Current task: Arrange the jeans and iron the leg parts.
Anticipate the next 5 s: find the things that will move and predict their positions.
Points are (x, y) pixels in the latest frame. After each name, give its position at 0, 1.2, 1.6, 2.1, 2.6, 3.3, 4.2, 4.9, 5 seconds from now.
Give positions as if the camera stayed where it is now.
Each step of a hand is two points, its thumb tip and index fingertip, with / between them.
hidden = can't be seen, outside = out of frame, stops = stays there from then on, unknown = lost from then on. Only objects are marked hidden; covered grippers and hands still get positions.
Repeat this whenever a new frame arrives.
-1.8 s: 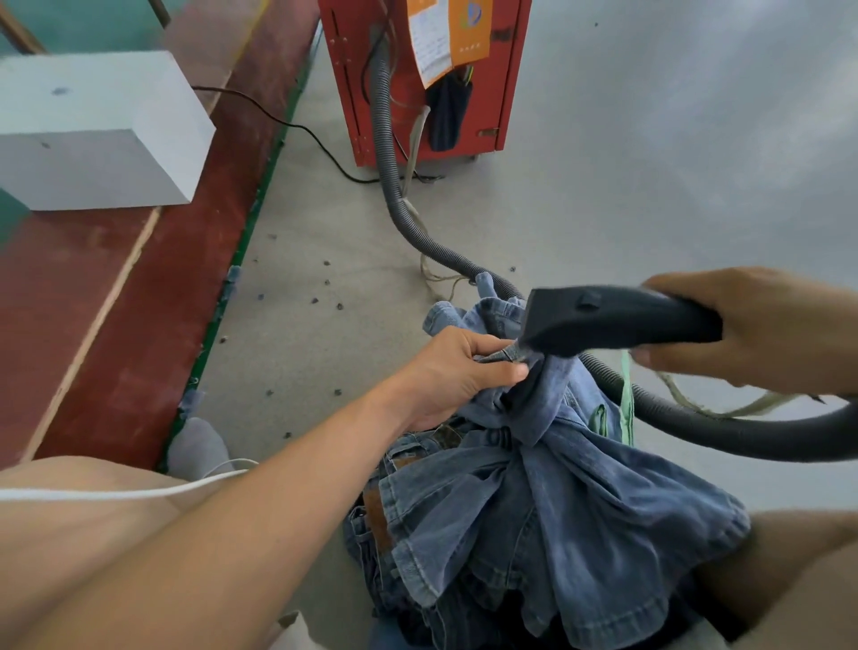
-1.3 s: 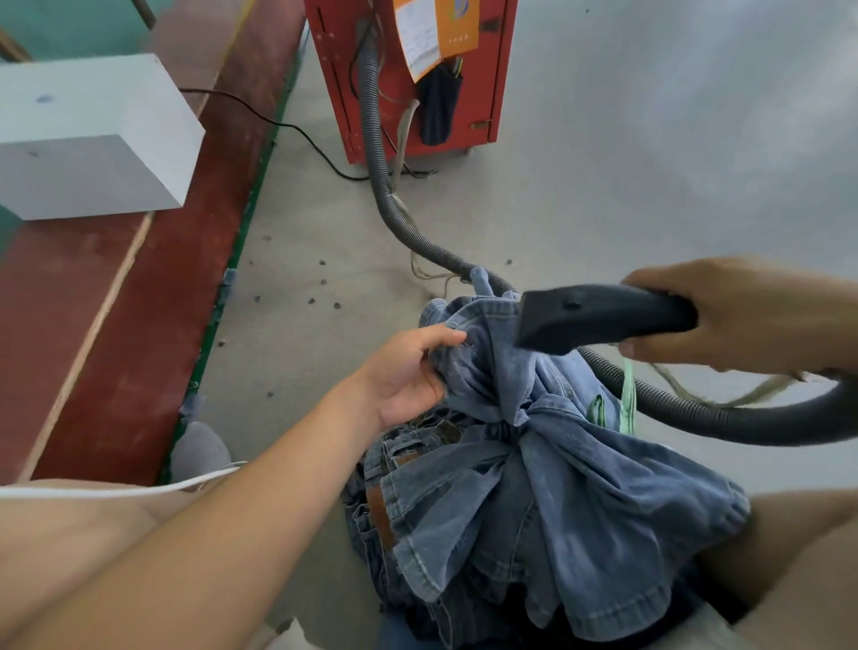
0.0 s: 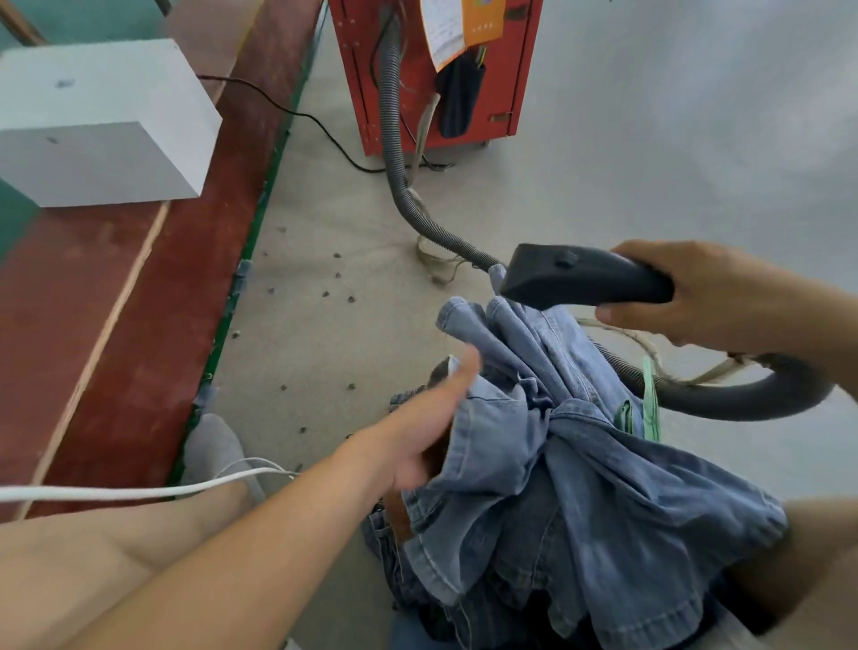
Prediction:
black handheld trimmer with hose: (585, 276) (529, 344) (594, 300) (651, 240) (646, 222) (726, 281) (624, 414) (705, 364) (684, 376)
tied bundle of blue jeans: (563, 476) (557, 476) (556, 466) (578, 447) (563, 447) (571, 483) (570, 485) (570, 490) (571, 493)
left hand: (486, 354)/(518, 405) (544, 582)/(560, 523) (481, 356)/(478, 375) (561, 321)/(564, 324) (526, 347)/(545, 329) (578, 380)/(603, 379) (551, 349)/(598, 366) (487, 384)/(527, 399) (486, 383)/(526, 394)
right hand: (597, 313)/(598, 292) (550, 378)/(531, 349) (609, 329)/(605, 308) (655, 271)/(680, 273) (648, 253)/(662, 249) (752, 326)/(740, 305) (678, 443)/(617, 402) (754, 402)/(701, 360) (738, 407)/(677, 370)

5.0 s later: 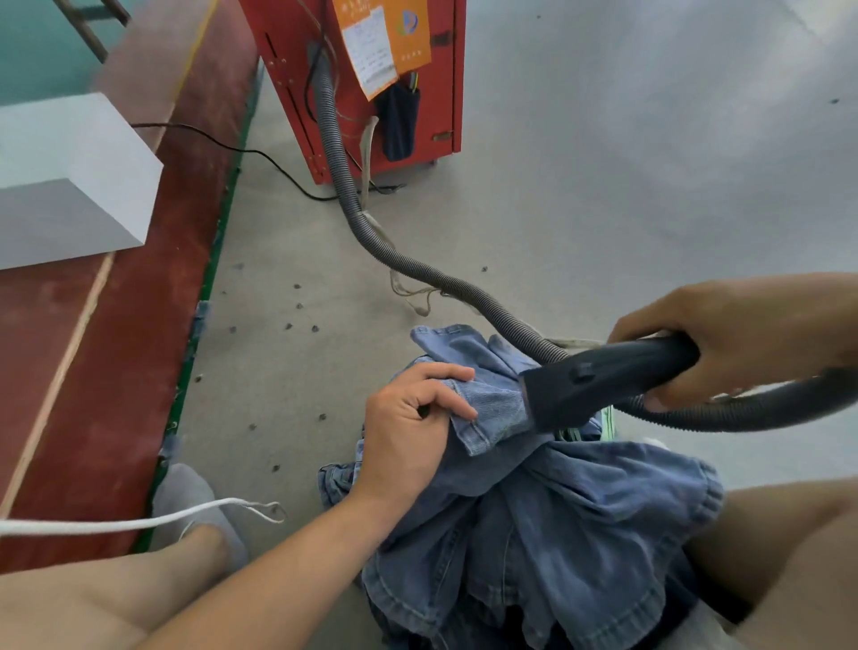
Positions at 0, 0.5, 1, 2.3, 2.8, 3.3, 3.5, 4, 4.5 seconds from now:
black handheld trimmer with hose: (606, 377) (588, 338) (550, 333) (529, 290) (575, 261) (585, 338) (587, 328) (570, 394) (592, 307)
tied bundle of blue jeans: (523, 503) (517, 497) (520, 498) (518, 498) (524, 483) (517, 498) (518, 488) (521, 504) (508, 503)
left hand: (435, 402)/(469, 410) (445, 401)/(461, 394) (448, 404)/(463, 392) (461, 388)/(470, 371) (607, 649)/(654, 606) (542, 472)/(489, 489) (534, 537)/(521, 536) (472, 409)/(483, 409) (439, 346)/(469, 376)
right hand: (653, 401)/(602, 370) (616, 372)/(583, 335) (588, 369)/(549, 328) (543, 328)/(548, 310) (583, 299)/(589, 279) (615, 371)/(590, 337) (615, 362)/(593, 327) (610, 422)/(567, 384) (630, 365)/(589, 309)

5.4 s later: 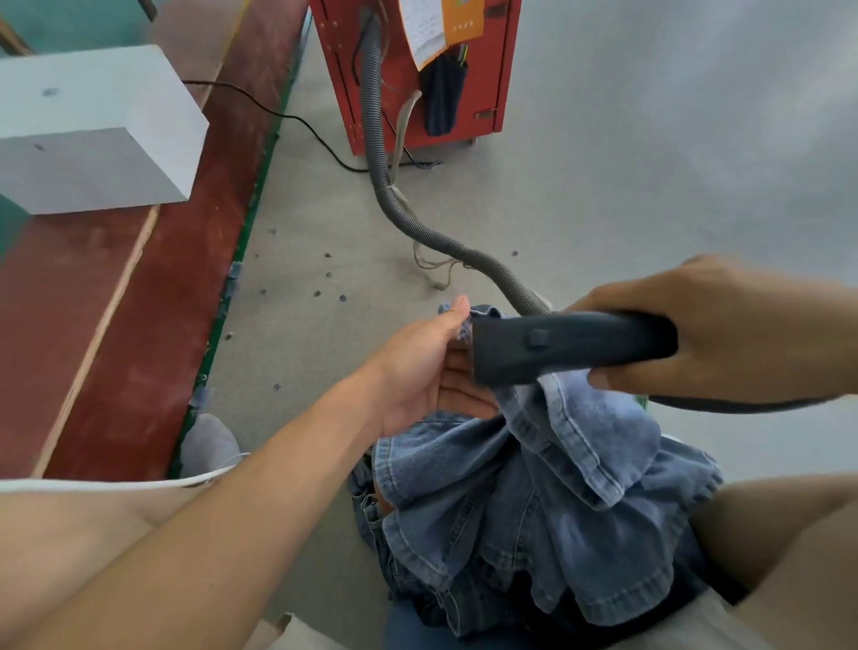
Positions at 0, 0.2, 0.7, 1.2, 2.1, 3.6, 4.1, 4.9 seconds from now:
black handheld trimmer with hose: (570, 343) (611, 314) (625, 219) (601, 344) (543, 265) (585, 242) (545, 259) (624, 200)
tied bundle of blue jeans: (530, 482) (530, 479) (535, 459) (534, 461) (539, 470) (545, 466) (535, 470) (536, 447)
left hand: (468, 297)/(512, 358) (470, 299)/(507, 366) (487, 292)/(522, 325) (486, 311)/(511, 315) (552, 371)/(566, 341) (537, 380)/(557, 342) (502, 350)/(514, 324) (481, 325)/(477, 305)
right hand: (597, 380)/(555, 346) (644, 357)/(596, 315) (631, 263)/(640, 248) (633, 369)/(602, 344) (561, 330)/(596, 299) (586, 272)/(627, 278) (560, 334)/(590, 303) (622, 243)/(644, 233)

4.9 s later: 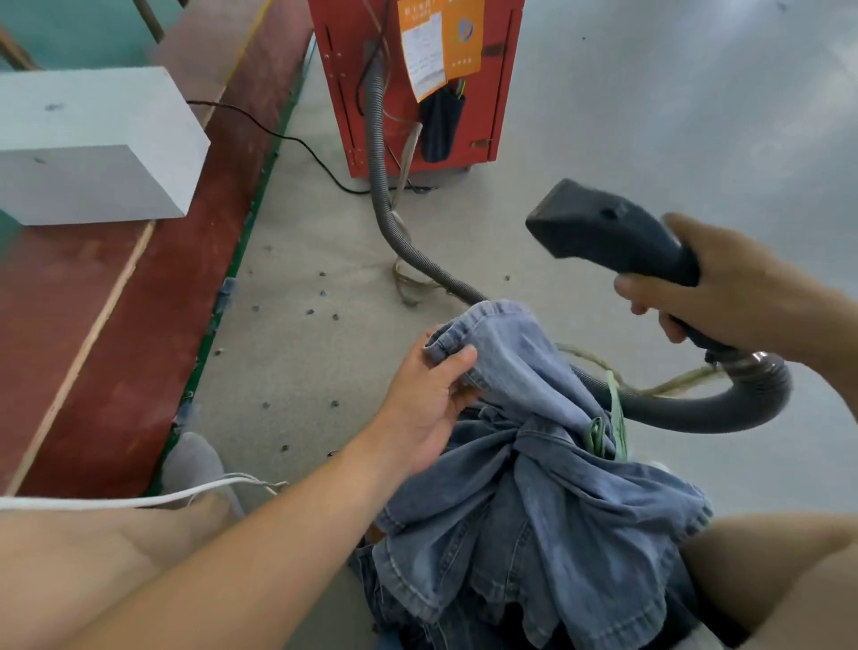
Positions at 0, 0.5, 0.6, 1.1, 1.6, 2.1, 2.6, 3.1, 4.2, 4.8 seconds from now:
black handheld trimmer with hose: (617, 237) (550, 318) (553, 303) (558, 258) (581, 278) (571, 279) (585, 261) (666, 244) (648, 309) (671, 332)
left hand: (476, 351)/(473, 331) (480, 371)/(489, 342) (475, 361)/(481, 341) (491, 367)/(502, 348) (462, 552)/(495, 595) (459, 345)/(444, 377) (551, 388)/(531, 387) (573, 415)/(573, 397) (538, 367)/(548, 389) (504, 405)/(530, 341)
right hand: (615, 278)/(636, 269) (567, 356)/(587, 344) (571, 340)/(589, 334) (566, 298)/(593, 300) (585, 310)/(615, 312) (575, 313)/(606, 311) (587, 291)/(615, 292) (666, 288)/(686, 279) (663, 345)/(670, 336) (690, 364)/(694, 354)

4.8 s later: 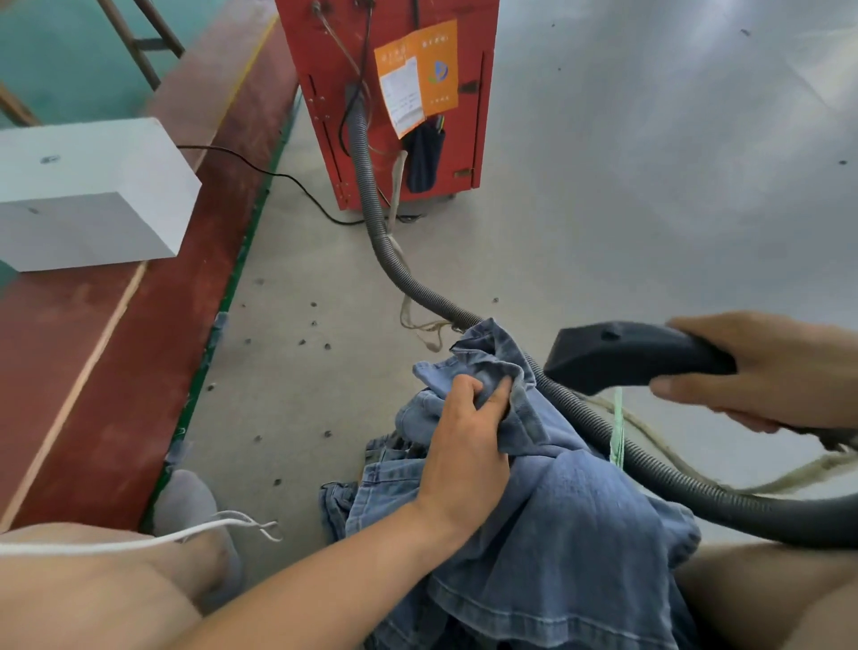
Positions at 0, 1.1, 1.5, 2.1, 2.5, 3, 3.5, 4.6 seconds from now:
black handheld trimmer with hose: (637, 355) (584, 358) (605, 324) (607, 330) (590, 364) (622, 317) (591, 401) (529, 349)
left hand: (487, 431)/(508, 366) (507, 411)/(500, 432) (512, 401)/(517, 406) (519, 426)/(524, 408) (508, 428)/(542, 409) (518, 491)/(563, 459) (546, 515)/(566, 470) (550, 528)/(580, 525)
right hand: (654, 387)/(662, 375) (606, 393)/(588, 361) (630, 373)/(606, 327) (636, 384)/(595, 326) (633, 403)/(573, 347) (649, 365)/(618, 317) (611, 429)/(599, 410) (544, 392)/(570, 375)

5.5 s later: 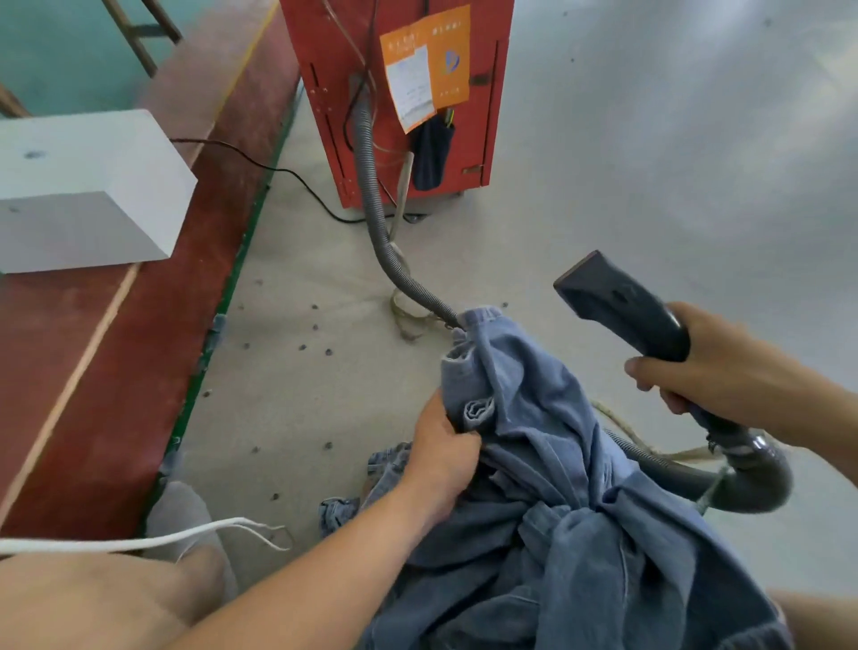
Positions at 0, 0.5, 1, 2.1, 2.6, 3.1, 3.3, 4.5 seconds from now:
black handheld trimmer with hose: (630, 312) (593, 351) (568, 373) (560, 318) (683, 277) (707, 270) (726, 261) (773, 341)
tied bundle of blue jeans: (556, 509) (548, 533) (552, 555) (591, 549) (545, 513) (565, 533) (577, 512) (552, 524)
left hand: (473, 433)/(483, 391) (488, 474)/(432, 479) (479, 543)/(466, 594) (539, 459)/(567, 451) (442, 458)/(466, 451) (591, 348)/(578, 363) (602, 402)/(566, 390) (516, 384)/(534, 343)
right hand: (628, 366)/(638, 345) (610, 409)/(619, 390) (594, 429)/(604, 411) (565, 383)/(591, 360) (668, 336)/(702, 305) (701, 317)/(730, 299) (720, 303)/(743, 287) (853, 394)/(769, 323)

